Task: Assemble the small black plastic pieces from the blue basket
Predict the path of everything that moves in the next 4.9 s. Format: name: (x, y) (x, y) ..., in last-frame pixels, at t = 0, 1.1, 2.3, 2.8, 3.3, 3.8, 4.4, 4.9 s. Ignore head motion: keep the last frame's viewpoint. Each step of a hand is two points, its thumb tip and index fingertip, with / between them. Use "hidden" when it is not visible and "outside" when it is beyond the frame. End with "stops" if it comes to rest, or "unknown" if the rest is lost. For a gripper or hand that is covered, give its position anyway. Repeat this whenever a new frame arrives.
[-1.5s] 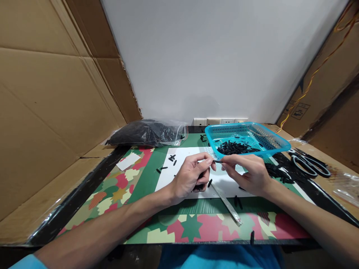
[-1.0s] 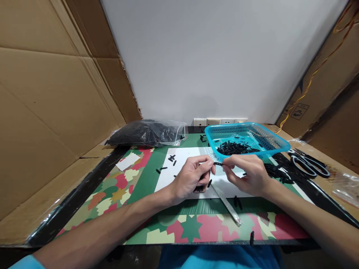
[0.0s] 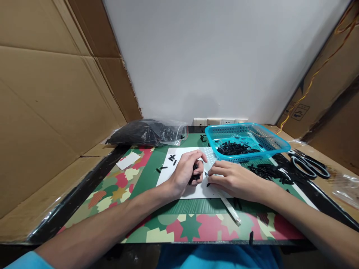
handful of small black plastic pieces: (195, 176) (198, 183) (196, 178) (201, 182) (205, 181) (204, 181) (199, 185) (201, 187)
small black plastic piece: (208, 184) (215, 160) hidden hidden hidden hidden hidden hidden
left hand: (204, 151)/(205, 162) (212, 155)/(209, 167) (208, 153)/(206, 163) (213, 159)/(216, 170) (214, 167)/(217, 177) (213, 161)/(218, 175) (213, 158)/(212, 173) (214, 164)/(212, 174)
right hand: (212, 184)/(213, 186) (222, 164)/(219, 161) (257, 150)/(256, 160) (208, 191)/(204, 185) (201, 196)/(203, 191) (205, 195)/(204, 193) (223, 164)/(221, 166) (219, 171)/(218, 168)

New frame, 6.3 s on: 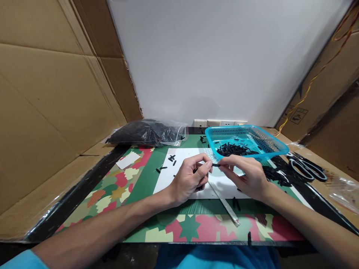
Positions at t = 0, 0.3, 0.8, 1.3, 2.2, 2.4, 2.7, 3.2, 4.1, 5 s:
left hand: (213, 162)/(210, 172) (214, 163)/(211, 172) (214, 165)/(213, 172) (214, 163)/(213, 174) (212, 163)/(212, 175) (214, 163)/(211, 176) (213, 163)/(211, 176) (214, 164)/(213, 176) (211, 161)/(211, 161) (213, 158)/(210, 170)
right hand: (223, 168)/(221, 167) (222, 168)/(221, 169) (224, 168)/(221, 171) (224, 169)/(221, 170) (225, 170)/(219, 168) (225, 170)/(220, 169) (224, 170)/(220, 169) (225, 170)/(220, 170) (211, 191)/(204, 191) (219, 171)/(213, 171)

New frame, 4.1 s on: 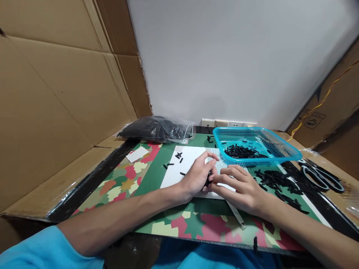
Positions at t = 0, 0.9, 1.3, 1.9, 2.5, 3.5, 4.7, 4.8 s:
small black plastic piece: hidden (217, 169) (222, 161) stops
left hand: (219, 160)/(219, 160) (221, 157)/(217, 169) (221, 155)/(218, 166) (220, 157)/(217, 169) (220, 155)/(217, 168) (220, 157)/(217, 163) stops
right hand: (219, 190)/(211, 189) (227, 171)/(221, 170) (230, 161)/(226, 162) (230, 163)/(226, 162) stops

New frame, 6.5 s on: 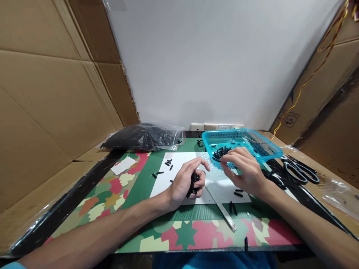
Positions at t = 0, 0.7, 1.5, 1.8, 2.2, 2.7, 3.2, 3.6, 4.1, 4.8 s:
handful of small black plastic pieces: (194, 184) (197, 195) (197, 191) (197, 190) (196, 190) (196, 189) (197, 192) (197, 192) (197, 192) (197, 189)
left hand: (202, 158)/(208, 170) (206, 162)/(211, 186) (211, 165)/(209, 178) (210, 165)/(208, 178) (208, 163)/(207, 177) (208, 164)/(209, 176) (208, 165)/(209, 175) (209, 165)/(209, 175) (209, 164)/(210, 174) (208, 163)/(210, 171)
right hand: (224, 164)/(221, 165) (205, 190)/(201, 191) (215, 172)/(214, 171) (215, 172)/(214, 168) (217, 170)/(215, 170) (218, 170)/(216, 169) (219, 169)/(216, 169) stops

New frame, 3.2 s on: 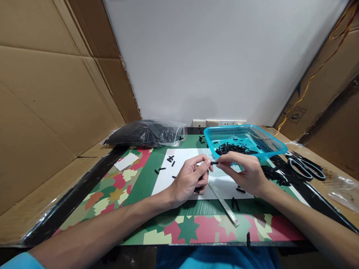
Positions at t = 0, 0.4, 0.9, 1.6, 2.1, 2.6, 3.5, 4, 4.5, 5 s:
small black plastic piece: (214, 163) (214, 162) (215, 162) (214, 163) (214, 163) (223, 155) hidden hidden hidden hidden
left hand: (209, 161)/(210, 171) (210, 161)/(211, 171) (210, 160)/(212, 170) (209, 159)/(212, 167) (211, 161)/(210, 171) (205, 156)/(212, 168) (212, 160)/(218, 170) (210, 159)/(213, 174) stops
right hand: (220, 165)/(218, 165) (221, 165)/(218, 165) (222, 164)/(219, 163) (223, 164)/(219, 165) (223, 166)/(219, 168) (226, 158)/(224, 159) (208, 186)/(204, 185) (224, 166)/(222, 166) (220, 167)/(218, 166) (220, 168)/(218, 168)

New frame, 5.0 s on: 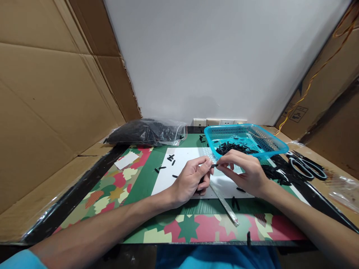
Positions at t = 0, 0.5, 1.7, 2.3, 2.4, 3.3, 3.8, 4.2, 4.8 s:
small black plastic piece: (215, 165) (213, 168) (215, 166) (215, 165) (215, 165) (215, 166) (228, 145) hidden hidden
left hand: (211, 160)/(211, 174) (212, 161)/(208, 174) (212, 162)/(208, 176) (212, 162)/(210, 175) (212, 162)/(210, 176) (212, 161)/(208, 177) (207, 155)/(210, 171) (212, 159)/(214, 168) (218, 166)/(214, 178)
right hand: (221, 167)/(218, 167) (224, 173)/(212, 173) (223, 168)/(221, 168) (222, 167)/(222, 167) (222, 167)/(222, 167) (223, 169)/(220, 169) (231, 149)/(229, 146) (210, 194)/(204, 192) (223, 177)/(215, 179)

